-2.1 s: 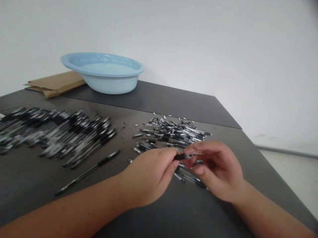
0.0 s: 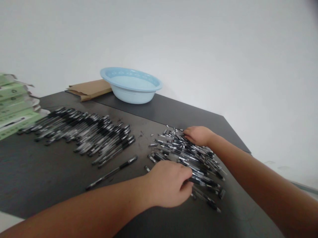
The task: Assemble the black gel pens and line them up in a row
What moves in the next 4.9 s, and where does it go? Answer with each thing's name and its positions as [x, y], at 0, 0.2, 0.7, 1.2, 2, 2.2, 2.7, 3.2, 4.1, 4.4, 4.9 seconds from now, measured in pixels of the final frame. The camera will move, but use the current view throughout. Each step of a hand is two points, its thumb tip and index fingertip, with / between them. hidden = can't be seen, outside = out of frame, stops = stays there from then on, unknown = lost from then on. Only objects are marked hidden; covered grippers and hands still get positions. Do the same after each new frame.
black gel pen: [194, 180] [193, 180] [194, 181] [194, 167] [192, 169] [192, 169] [193, 172] [195, 174] stops
silver pen tip: hidden hidden hidden [212, 161] [209, 172] [209, 173] [202, 174] [203, 176] [205, 181] stops
left hand: [190, 184]/[184, 183] [191, 184]/[183, 184] [191, 185]/[184, 184] [190, 170]/[189, 170] [190, 170]/[191, 167] [190, 170]/[191, 167] [188, 173]/[190, 173] [190, 174]/[190, 173] [193, 179]/[191, 178] [193, 181]/[189, 181] [193, 179]/[189, 179]
right hand: [186, 137]/[185, 137] [184, 136]/[182, 137] [184, 137]/[182, 139] [209, 163]/[208, 159] [209, 175]/[206, 171] [208, 175]/[206, 171] [201, 177]/[199, 171] [207, 182]/[204, 178] [195, 147]/[191, 142] [174, 132]/[170, 131] [175, 134]/[172, 134]

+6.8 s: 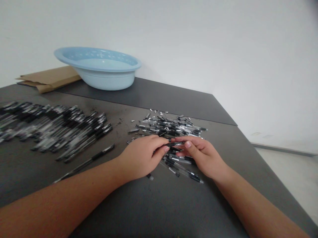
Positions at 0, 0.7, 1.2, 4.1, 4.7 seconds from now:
black gel pen: [167, 145] [171, 152] [173, 151] hidden hidden
clear pen cap with black clip: [179, 143] [180, 152] [184, 151] hidden hidden
left hand: [167, 148]/[169, 148] [168, 154]/[166, 158] [169, 155]/[169, 159] unknown
right hand: [184, 142]/[174, 139] [187, 153]/[178, 149] [194, 152]/[180, 148] [171, 172]/[168, 163] [173, 161]/[171, 159]

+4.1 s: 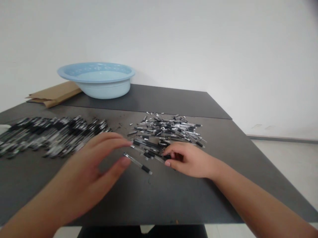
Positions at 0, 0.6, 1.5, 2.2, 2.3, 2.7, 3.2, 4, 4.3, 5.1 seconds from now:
clear pen barrel with black grip: [143, 168] [143, 168] [143, 168] [143, 168] [143, 168] [143, 168] [149, 157] [147, 145] stops
thin ink refill: hidden hidden hidden hidden hidden [164, 149] [170, 142] [174, 144] stops
right hand: [167, 165]/[163, 157] [169, 156]/[168, 155] [164, 153]/[162, 147] [164, 152]/[162, 145] [164, 152]/[162, 143] [159, 156]/[154, 140] [175, 140]/[170, 143] [180, 149]/[173, 144] stops

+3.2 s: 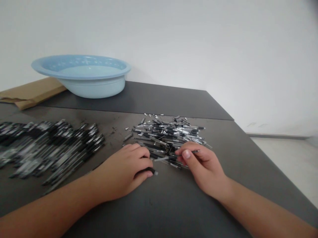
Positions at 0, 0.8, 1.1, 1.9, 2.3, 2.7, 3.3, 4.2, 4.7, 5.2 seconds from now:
clear pen barrel with black grip: [150, 171] [149, 159] [149, 160] [148, 160] [146, 157] [136, 152] [135, 153] [151, 160] [151, 165] [152, 168]
thin ink refill: [176, 155] [184, 161] [185, 161] [183, 163] [171, 155] hidden hidden hidden hidden hidden
silver pen tip: hidden hidden hidden hidden hidden hidden hidden [164, 160] [157, 165] [159, 167]
left hand: [150, 173]/[151, 172] [145, 159]/[150, 162] [145, 159]/[150, 163] [145, 160]/[150, 162] [144, 159]/[148, 160] [146, 151]/[143, 157] [143, 151]/[143, 157] [149, 163]/[153, 159] [152, 168]/[156, 167] [152, 170]/[156, 170]
right hand: [182, 152]/[177, 156] [191, 165]/[185, 162] [192, 164]/[185, 162] [191, 167]/[183, 164] [176, 178]/[173, 145] [170, 155]/[161, 149] [155, 145]/[154, 149] [165, 162]/[162, 160] [160, 166]/[157, 167] [159, 172]/[157, 171]

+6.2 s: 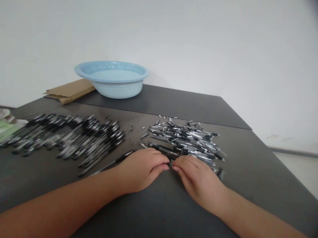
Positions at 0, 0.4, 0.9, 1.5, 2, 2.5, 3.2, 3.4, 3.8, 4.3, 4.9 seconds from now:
clear pen barrel with black grip: [168, 164] [170, 164] [171, 164] [169, 154] [173, 169] [176, 170] [176, 171] [176, 169] [163, 150] stops
silver pen tip: [172, 165] [175, 165] [175, 165] [180, 153] [183, 173] [186, 175] [186, 174] [186, 173] [173, 148] stops
clear pen cap with black clip: hidden hidden hidden hidden hidden hidden hidden hidden [173, 141] [178, 136] [182, 146]
left hand: [169, 169]/[170, 169] [170, 168]/[173, 167] [170, 168]/[173, 166] [178, 159]/[170, 159] [175, 175]/[169, 172] [178, 178]/[170, 173] [179, 178]/[171, 173] [179, 177]/[171, 173] [171, 152]/[171, 147] [168, 149]/[167, 151] [169, 151]/[169, 147]
right hand: [177, 170]/[170, 170] [183, 173]/[174, 166] [181, 166]/[174, 165] [196, 148]/[188, 142] [169, 126]/[166, 125] [163, 129]/[163, 124] [175, 127]/[171, 120] [183, 136]/[180, 122] [178, 148]/[176, 150] [182, 143]/[177, 142] [184, 150]/[177, 147]

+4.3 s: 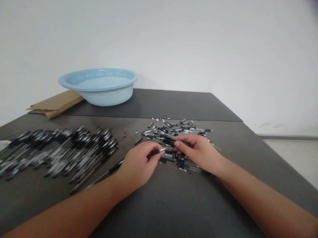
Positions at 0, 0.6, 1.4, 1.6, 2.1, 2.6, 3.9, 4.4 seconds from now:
clear pen barrel with black grip: [155, 153] [156, 153] [163, 153] [161, 153] [161, 155] [147, 155] hidden hidden
clear pen cap with black clip: [170, 138] [174, 147] [176, 150] [173, 150] [170, 153] hidden hidden hidden
left hand: [161, 152]/[160, 153] [162, 154]/[162, 149] [162, 153]/[161, 164] [164, 156]/[166, 161] [162, 158]/[166, 157] [152, 162]/[147, 158] [145, 154]/[146, 154] [151, 158]/[151, 160]
right hand: [174, 144]/[170, 143] [176, 151]/[169, 149] [176, 153]/[171, 149] [176, 155]/[170, 151] [174, 154]/[169, 153] [170, 158]/[173, 146] [178, 162]/[177, 162] [186, 162]/[184, 162]

